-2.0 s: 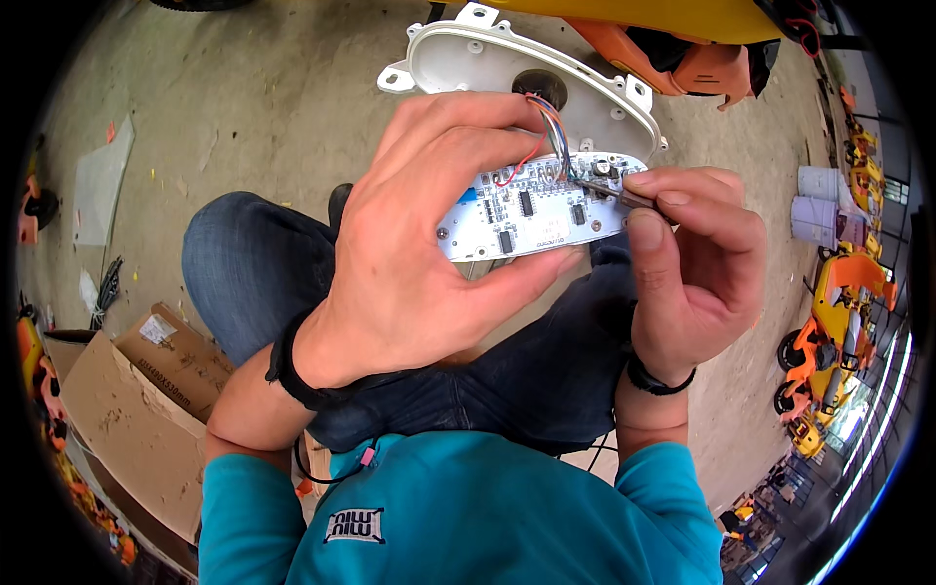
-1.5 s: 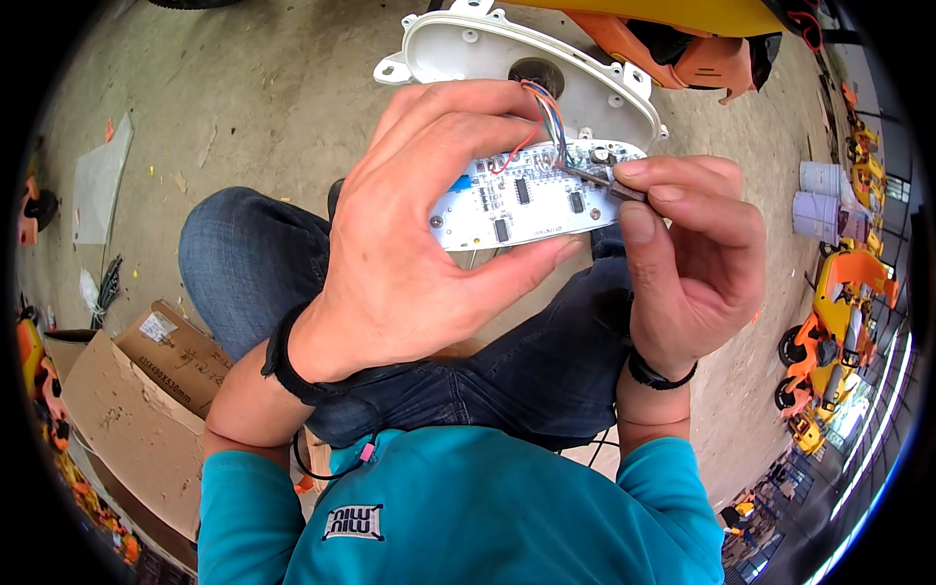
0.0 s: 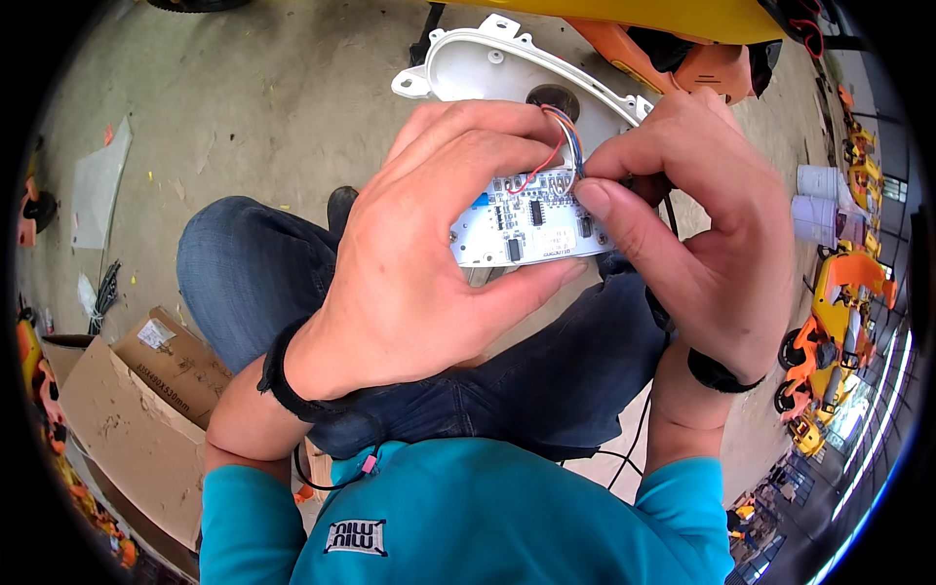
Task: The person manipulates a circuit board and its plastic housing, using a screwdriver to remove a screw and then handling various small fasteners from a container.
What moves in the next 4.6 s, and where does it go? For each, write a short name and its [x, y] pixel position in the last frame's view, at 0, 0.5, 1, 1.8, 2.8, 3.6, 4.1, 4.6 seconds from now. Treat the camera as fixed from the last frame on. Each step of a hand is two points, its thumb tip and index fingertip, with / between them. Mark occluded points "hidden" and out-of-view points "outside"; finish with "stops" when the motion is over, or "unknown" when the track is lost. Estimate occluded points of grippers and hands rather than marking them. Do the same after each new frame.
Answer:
white plastic housing: [529, 91] [537, 100] [552, 96] [544, 84] [546, 104] [522, 80] [508, 69] [513, 80]
dark metal screwdriver bit: hidden hidden [753, 193] [707, 188] hidden [694, 250] [605, 216] [599, 214]
left hand: [537, 261]/[552, 166] [533, 264]/[555, 167] [531, 270]/[553, 158] [539, 264]/[553, 153] [540, 262]/[550, 150] [535, 236]/[548, 143] [531, 227]/[546, 145] [529, 235]/[535, 142]
right hand: [603, 194]/[622, 176] [606, 191]/[621, 179] [778, 197]/[781, 124] [736, 193]/[727, 137] unknown

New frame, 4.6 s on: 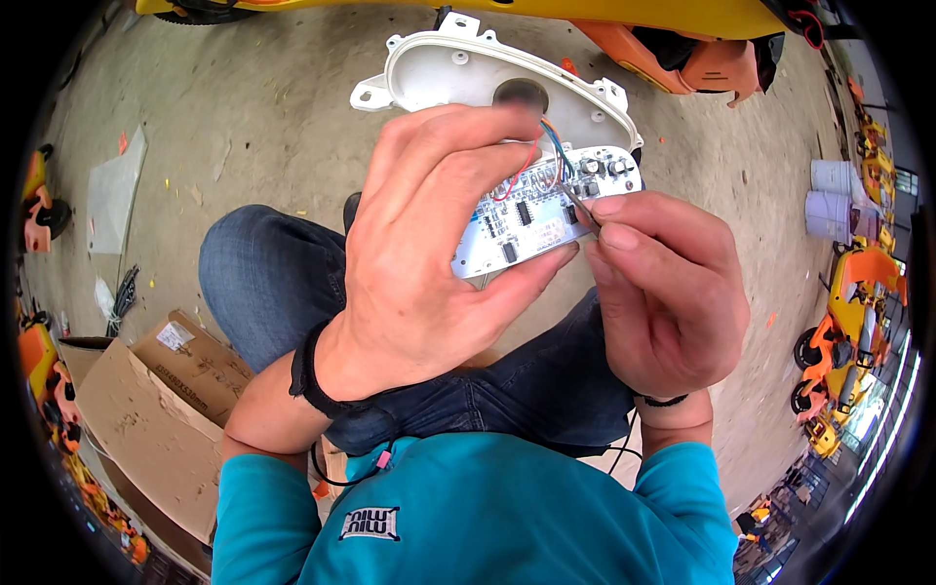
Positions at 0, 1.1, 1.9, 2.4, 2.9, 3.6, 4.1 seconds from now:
right hand: [585, 253]/[600, 227] [590, 249]/[620, 241] [595, 247]/[624, 238] [585, 244]/[610, 230] [579, 258]/[597, 234] [578, 285]/[590, 241] [586, 273]/[594, 243]

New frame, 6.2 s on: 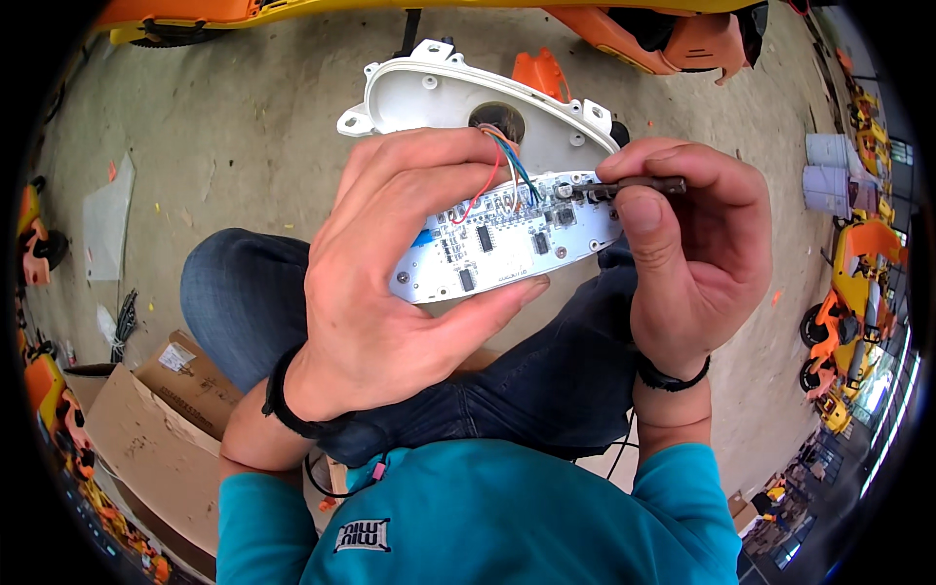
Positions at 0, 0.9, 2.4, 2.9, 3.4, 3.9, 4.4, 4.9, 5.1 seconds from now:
white circuit board with wires: [507, 237] hidden [503, 235] [502, 234] [503, 233] [503, 233] [504, 232] [508, 238] [518, 254]
dark metal screwdriver bit: [626, 186] [624, 189] [628, 191] [624, 191] [622, 197] [617, 196] [621, 195] [647, 200] [647, 215]
right hand: [625, 201]/[656, 161] [627, 201]/[653, 162] [631, 204]/[660, 170] [625, 205]/[654, 172] [620, 210]/[650, 176] [620, 212]/[647, 178] [624, 209]/[654, 175] [641, 217]/[681, 173] [643, 228]/[687, 189]

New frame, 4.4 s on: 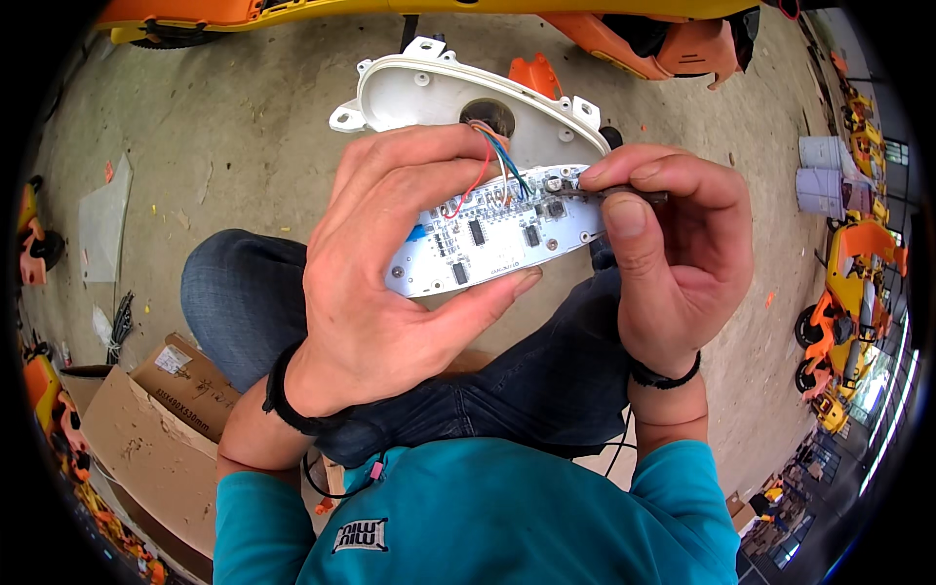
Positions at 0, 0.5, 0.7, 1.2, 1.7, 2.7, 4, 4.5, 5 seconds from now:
white circuit board with wires: [500, 231] [505, 237] [514, 252] [501, 237] [502, 232] [537, 236] [510, 249] [503, 242] [504, 241]
white plastic housing: [478, 114] [480, 116] [480, 130] [470, 122] [470, 119] [471, 133] [471, 136] [481, 127] [480, 125]
dark metal screwdriver bit: [611, 195] [636, 199] [637, 213] [631, 193] [644, 173] [638, 184] [635, 201] [636, 187] [623, 183]
left hand: [491, 272]/[486, 172] [499, 276]/[492, 180] [509, 282]/[493, 196] [495, 276]/[486, 185] [489, 268]/[488, 187] [498, 256]/[509, 204] [502, 280]/[495, 198] [494, 280]/[489, 193] [493, 276]/[492, 186]
right hand: [615, 207]/[643, 175] [631, 215]/[669, 173] [633, 225]/[674, 188] [595, 234]/[557, 190] [606, 213]/[581, 153] [637, 204]/[672, 150] [625, 226]/[668, 175] [637, 204]/[665, 155] [623, 203]/[647, 151]

